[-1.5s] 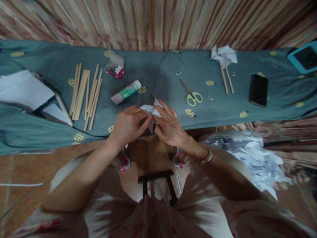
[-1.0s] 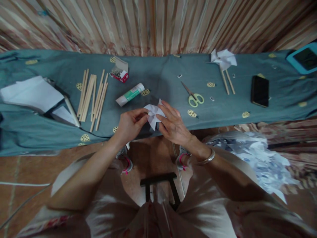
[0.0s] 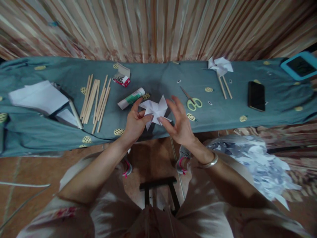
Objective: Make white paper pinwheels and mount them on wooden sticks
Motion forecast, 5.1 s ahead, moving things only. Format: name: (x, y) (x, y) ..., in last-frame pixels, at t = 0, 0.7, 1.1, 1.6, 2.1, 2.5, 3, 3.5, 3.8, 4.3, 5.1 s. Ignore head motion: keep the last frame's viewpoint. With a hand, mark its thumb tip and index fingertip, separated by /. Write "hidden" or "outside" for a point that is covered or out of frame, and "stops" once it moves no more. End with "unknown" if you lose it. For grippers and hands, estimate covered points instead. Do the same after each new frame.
white paper pinwheel: (156, 112) (156, 109) (157, 108) (157, 108) (157, 108) (157, 108) (149, 102) (132, 95) (105, 86) (82, 77) (81, 76)
left hand: (155, 117)/(143, 98) (157, 111)/(145, 94) (156, 108)/(145, 94) (157, 111)/(145, 93) (158, 110)/(146, 93) (157, 111)/(146, 92) (146, 105)/(131, 84) (129, 98)/(113, 79) (103, 89)/(80, 73) (78, 79)/(51, 68) (77, 75)/(51, 67)
right hand: (159, 119)/(164, 101) (157, 119)/(159, 121) (158, 118)/(159, 119) (158, 115)/(159, 116) (158, 114)/(159, 116) (157, 115)/(159, 117) (168, 106)/(167, 109) (162, 102)/(161, 106) (158, 104)/(157, 106) (139, 97)/(135, 97) (118, 79)/(118, 79)

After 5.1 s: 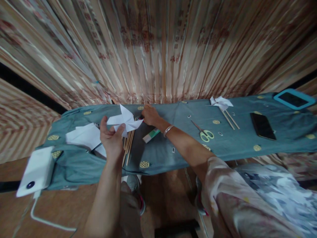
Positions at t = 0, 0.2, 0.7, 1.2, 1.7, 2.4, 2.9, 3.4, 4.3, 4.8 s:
white paper pinwheel: (125, 121) (127, 120) (128, 121) (127, 120) (130, 121) (159, 125) (170, 129) stops
small metal thumbtack: hidden hidden hidden hidden (155, 119) (165, 127) (175, 134) stops
left hand: (126, 123)/(107, 116) (128, 123)/(109, 116) (128, 123)/(109, 115) (127, 124)/(109, 116) (131, 123)/(113, 116) (159, 128)/(144, 116) (170, 132)/(157, 118) (173, 133)/(158, 119) (174, 132)/(160, 118) (175, 133)/(160, 118)
right hand: (143, 117)/(142, 117) (143, 117)/(142, 116) (142, 116)/(142, 116) (143, 116)/(142, 116) (155, 116)/(154, 120) (179, 141)/(176, 144) (176, 137)/(175, 137) (174, 135)/(173, 136) stops

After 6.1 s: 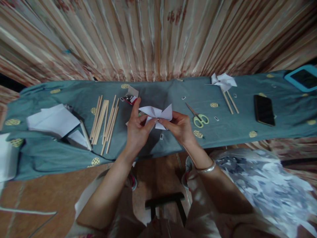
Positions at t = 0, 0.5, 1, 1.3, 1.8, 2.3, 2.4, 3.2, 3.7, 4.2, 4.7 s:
left hand: (160, 119)/(140, 98) (161, 118)/(142, 97) (160, 118)/(141, 97) (161, 118)/(142, 98) (161, 118)/(141, 98) (160, 118)/(143, 100) (160, 119)/(143, 100) (161, 121)/(149, 106) (160, 121)/(149, 106) (163, 122)/(154, 106) (164, 118)/(155, 105)
right hand: (157, 121)/(159, 118) (158, 120)/(160, 118) (159, 120)/(160, 117) (159, 119)/(160, 116) (158, 120)/(161, 119) (159, 120)/(160, 117) (159, 120)/(160, 118) (161, 121)/(161, 119) (160, 120)/(160, 118) (163, 117)/(163, 115) (167, 113)/(167, 112)

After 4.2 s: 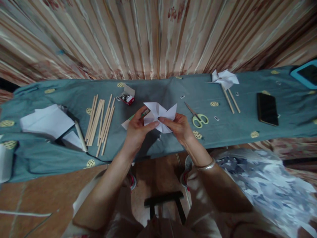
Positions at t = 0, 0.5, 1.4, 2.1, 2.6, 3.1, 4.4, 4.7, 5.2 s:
white paper pinwheel: (159, 117) (159, 115) (150, 116) (152, 118) (151, 116) (149, 115) (158, 117) (160, 116) (161, 118)
left hand: (159, 123)/(150, 107) (160, 119)/(151, 106) (153, 123)/(146, 105) (151, 125)/(150, 108) (150, 125)/(148, 106) (146, 120)/(140, 103) (157, 120)/(150, 107) (156, 119)/(146, 105) (155, 119)/(156, 117)
right hand: (158, 119)/(159, 116) (163, 114)/(164, 112) (158, 119)/(154, 118) (155, 124)/(153, 122) (156, 123)/(154, 122) (163, 120)/(159, 121) (157, 119)/(159, 117) (160, 116)/(160, 115) (157, 119)/(158, 117)

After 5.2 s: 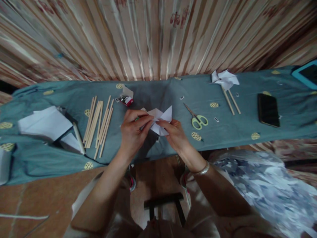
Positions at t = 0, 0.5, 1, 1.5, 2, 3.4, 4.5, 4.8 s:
left hand: (153, 121)/(155, 119) (155, 122)/(157, 121) (148, 118)/(149, 113) (149, 120)/(153, 119) (148, 122)/(154, 121) (152, 125)/(157, 122) (153, 121)/(147, 110) (148, 115)/(154, 120)

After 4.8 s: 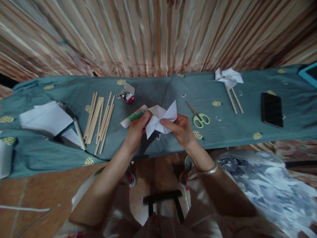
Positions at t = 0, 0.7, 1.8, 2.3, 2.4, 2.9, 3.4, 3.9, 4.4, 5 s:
white paper pinwheel: (161, 119) (159, 119) (155, 115) (149, 111) (149, 111) (148, 111) (148, 110) (151, 112) (157, 116) (158, 117)
small metal thumbtack: hidden hidden (169, 122) (170, 122) (169, 121) (170, 124) (171, 126) (169, 127) (160, 123) (159, 123)
left hand: (149, 112)/(155, 117) (159, 122)/(158, 119) (154, 118)/(154, 120) (148, 113)/(147, 114) (149, 114)/(148, 115) (148, 113)/(147, 114) (148, 113)/(146, 115) (150, 114)/(149, 115) (157, 119)/(156, 124) (160, 122)/(158, 125)
right hand: (159, 121)/(160, 118) (158, 121)/(159, 119) (175, 106)/(172, 114) (173, 123)/(169, 122) (171, 122)/(168, 122) (164, 125)/(162, 127) (174, 127)/(170, 127) (171, 126)/(170, 129) (160, 125)/(160, 125) (160, 124)/(160, 124)

